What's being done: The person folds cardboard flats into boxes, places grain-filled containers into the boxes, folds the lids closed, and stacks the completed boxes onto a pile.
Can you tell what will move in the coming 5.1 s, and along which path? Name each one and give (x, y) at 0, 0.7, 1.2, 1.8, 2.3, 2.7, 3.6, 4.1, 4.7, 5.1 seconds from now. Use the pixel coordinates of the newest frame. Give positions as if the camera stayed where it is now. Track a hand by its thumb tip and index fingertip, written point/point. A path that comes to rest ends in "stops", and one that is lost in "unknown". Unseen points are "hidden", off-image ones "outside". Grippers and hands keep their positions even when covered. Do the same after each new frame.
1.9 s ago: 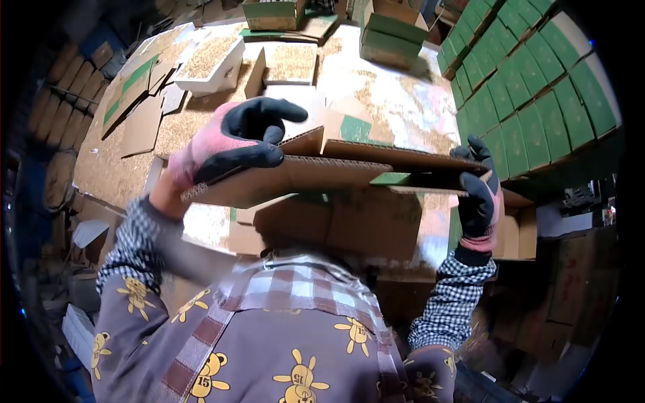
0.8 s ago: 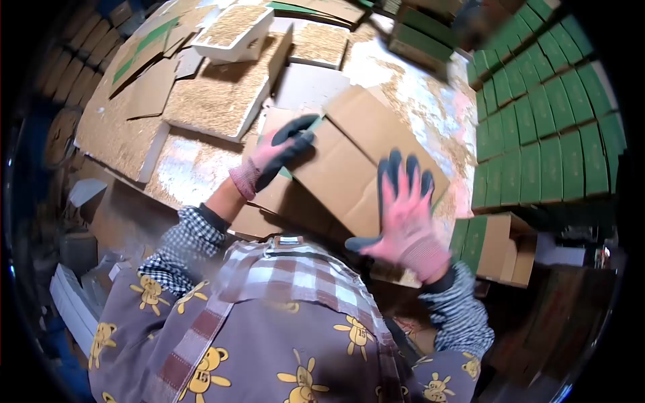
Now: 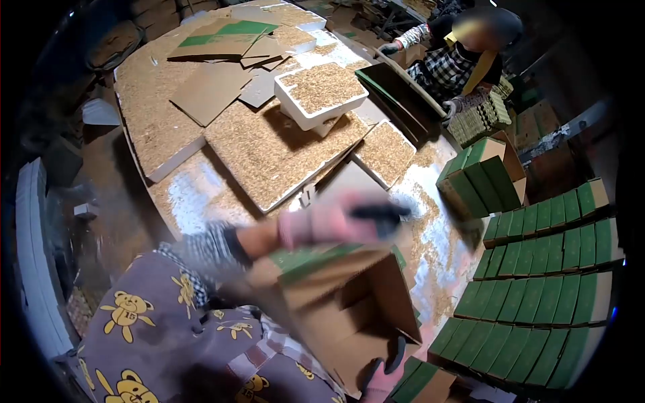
green and brown cardboard box: (348, 307) (349, 307) (329, 340) (368, 317) (383, 330) (373, 317) (455, 391) (446, 400) stops
green and brown cardboard box: (400, 339) (400, 339) (400, 339) (400, 339) (400, 339) (400, 339) (400, 339) (400, 339) (384, 351) (364, 351)
white foam tray of grain: (321, 93) (286, 169) (370, 294) (358, 309) hidden hidden hidden hidden hidden hidden
cardboard insert sheet: (365, 172) (365, 172) (365, 172) (347, 149) (376, 315) (369, 325) (448, 387) (437, 397) hidden hidden
left hand: (390, 238)/(407, 211) (212, 160)/(229, 150) (358, 274)/(374, 235) (338, 139)/(337, 123) (304, 308)/(318, 307) (345, 294)/(375, 291) (438, 388)/(444, 361) (438, 397)/(436, 389) (314, 361)/(346, 354) (367, 344)/(400, 324)
right hand: (378, 361)/(400, 341) (390, 348)/(409, 323) (389, 349)/(418, 325) (389, 334)/(411, 315) (412, 330)/(430, 316) (430, 346)/(436, 324) outside outside (416, 397)/(430, 386) (453, 385)/(469, 352)

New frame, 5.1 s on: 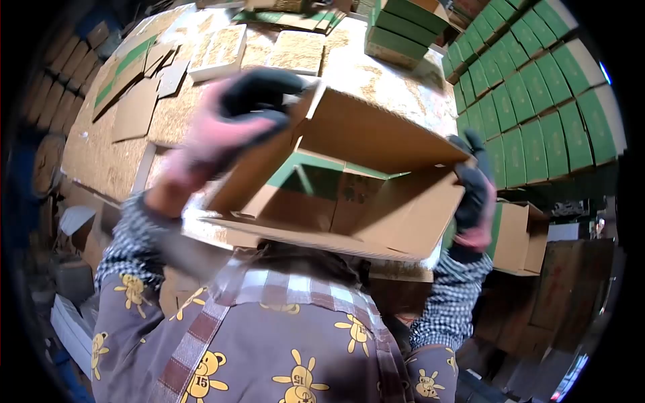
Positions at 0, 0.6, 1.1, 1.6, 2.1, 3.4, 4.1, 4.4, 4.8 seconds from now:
green and brown cardboard box: (338, 176) (322, 163) (333, 109) (340, 72) (372, 69) (385, 142) (369, 162) (363, 156) (311, 139)
left hand: (290, 130)/(309, 96) (284, 153)/(279, 127) (341, 167)/(340, 133) (301, 98)/(279, 66) (316, 97)/(320, 81) (289, 121)/(305, 90) (309, 103)/(311, 80) (306, 116)/(306, 97) (320, 174)/(360, 150)
right hand: (470, 164)/(463, 130) (342, 239)/(356, 167) (412, 196)/(415, 180) (381, 102)/(408, 87) (373, 108)/(405, 90) (462, 151)/(472, 139) (432, 139)/(441, 149) (332, 226)/(366, 164) (417, 222)/(435, 199)

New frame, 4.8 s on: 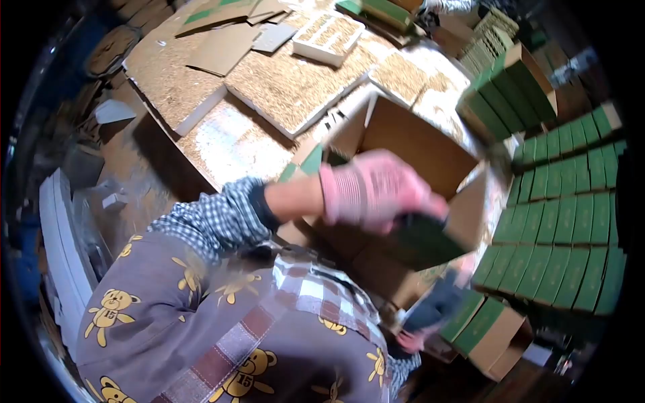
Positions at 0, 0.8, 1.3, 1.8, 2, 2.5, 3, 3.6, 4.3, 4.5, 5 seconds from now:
green and brown cardboard box: (403, 181) (384, 195) (409, 221) (373, 230) (418, 200) (409, 175) (421, 189) (426, 188) (423, 200) (428, 202) (411, 194)
white foam tray of grain: (280, 96) (288, 99) (304, 93) (415, 179) (408, 194) (396, 199) (396, 199) (396, 199) (396, 199) (396, 199) hidden
cardboard insert sheet: hidden hidden hidden hidden hidden hidden hidden (362, 85) (423, 195) (417, 198) (422, 216)
gray cardboard sheet: (370, 106) (370, 106) hidden hidden hidden (384, 112) (396, 100) (393, 109) hidden hidden hidden
left hand: (397, 219)/(442, 217) (282, 120)/(256, 121) (243, 103)/(257, 94) (401, 146)/(408, 125) (380, 177)/(372, 152) (353, 94)/(350, 92) (360, 90)/(358, 93) (363, 103)/(352, 91) (417, 249)/(426, 235) (387, 231)/(412, 215) (402, 192)/(422, 186)
right hand: (439, 292)/(462, 280) (426, 261)/(441, 236) (444, 280)/(459, 252) (425, 275)/(441, 248) (443, 264)/(473, 227) (438, 246)/(451, 220) (437, 250)/(453, 225) (443, 256)/(455, 228) (443, 246)/(462, 236) (447, 240)/(464, 230) (461, 246)/(456, 229)

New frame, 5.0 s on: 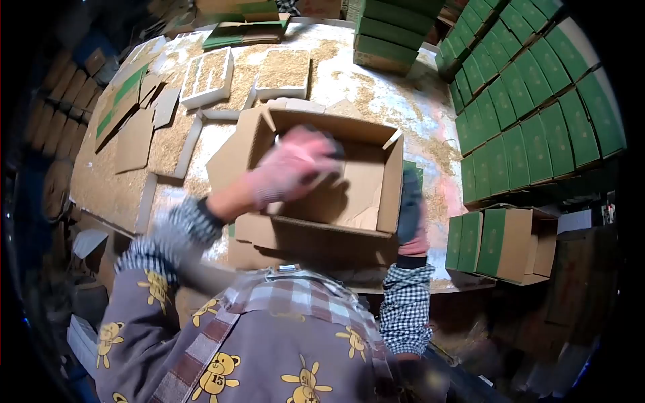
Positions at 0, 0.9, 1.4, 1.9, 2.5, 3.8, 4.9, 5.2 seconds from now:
green and brown cardboard box: (328, 171) (542, 252) (535, 235) stops
green and brown cardboard box: (259, 201) (259, 201) (347, 209) (329, 205) (330, 194) (261, 171) (313, 182) (305, 178)
white foam tray of grain: (173, 144) (173, 144) (173, 144) (173, 144) (173, 144) (178, 146) (312, 178) (314, 181)
cardboard insert sheet: (343, 186) (537, 256) hidden hidden hidden hidden hidden hidden
left hand: (310, 178)/(325, 160) (524, 247)/(517, 211) (341, 258)/(339, 217) (278, 162)/(291, 142) (283, 198)/(279, 164) (162, 162)/(157, 174) (252, 167)/(252, 153) (217, 197)/(194, 195)
right hand: (414, 184)/(402, 171) (547, 281)/(550, 272) (431, 271)/(440, 262) (443, 194)/(455, 163) (339, 246)/(365, 183) (362, 206)/(369, 180) (382, 196)/(388, 159) (380, 194)/(382, 152)

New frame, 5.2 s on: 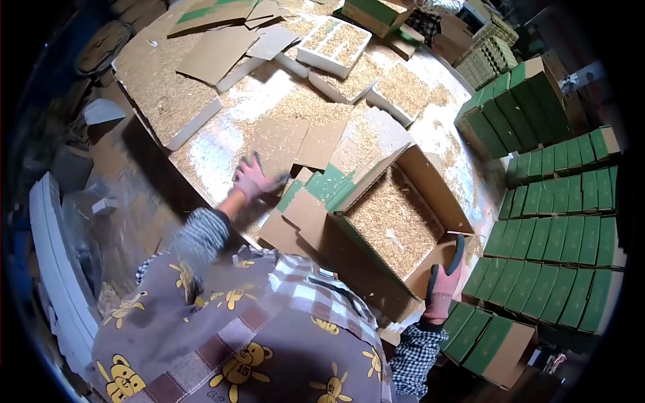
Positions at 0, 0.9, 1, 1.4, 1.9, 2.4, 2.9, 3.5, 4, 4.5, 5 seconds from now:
green and brown cardboard box: (398, 222) (387, 254) (409, 229) (403, 215) (529, 361) (523, 367) (526, 369) (522, 355) stops
green and brown cardboard box: (317, 207) (317, 207) (317, 207) (317, 207) (317, 207) (317, 207) (317, 207) (362, 217) (354, 220) (332, 197) (340, 182)
creased cardboard insert sheet: (272, 151) (426, 215) (397, 229) (378, 213) (506, 331) (533, 345) (520, 365) hidden hidden hidden hidden
left hand: (284, 169)/(256, 148) (382, 226)/(391, 222) (366, 231)/(377, 228) (362, 185)/(360, 173) (477, 307)/(495, 289) (521, 352)/(524, 342) (498, 351)/(520, 356) (313, 204)/(311, 158) (286, 233)/(313, 204) (280, 131)/(301, 108) (262, 188)/(301, 135)
right hand: (438, 268)/(459, 237) (452, 254)/(465, 243) (453, 255)/(462, 245) (410, 246)/(427, 243) (498, 402)/(505, 392) (490, 388)/(495, 379) (436, 332)/(446, 349) (399, 263)/(406, 253) (409, 289)/(423, 276) (454, 238)/(458, 210) (392, 175)/(410, 145)

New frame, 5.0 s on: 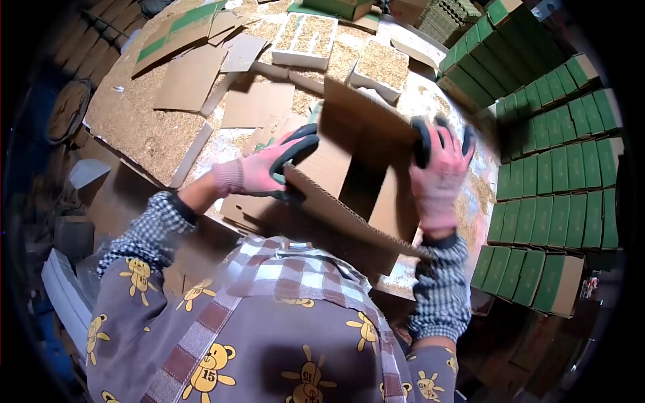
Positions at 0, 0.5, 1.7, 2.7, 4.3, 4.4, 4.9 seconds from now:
green and brown cardboard box: (363, 171) (344, 161) (300, 67) (339, 90) (341, 132) (364, 149) (377, 160)
white foam tray of grain: (381, 69) (381, 69) (379, 67) (371, 55) (392, 149) (396, 164) (389, 181)
left hand: (293, 199)/(316, 137) (302, 162)/(296, 140) (268, 140)/(265, 118) (275, 134)/(266, 123) (318, 107)/(330, 102) (284, 113)/(291, 91) (244, 119)/(252, 105)
right hand: (412, 152)/(423, 122) (359, 244)/(381, 174) (390, 77)/(381, 87) (376, 60)/(392, 66) (435, 173)/(435, 159) (434, 189)/(435, 172) (424, 206)/(438, 200)

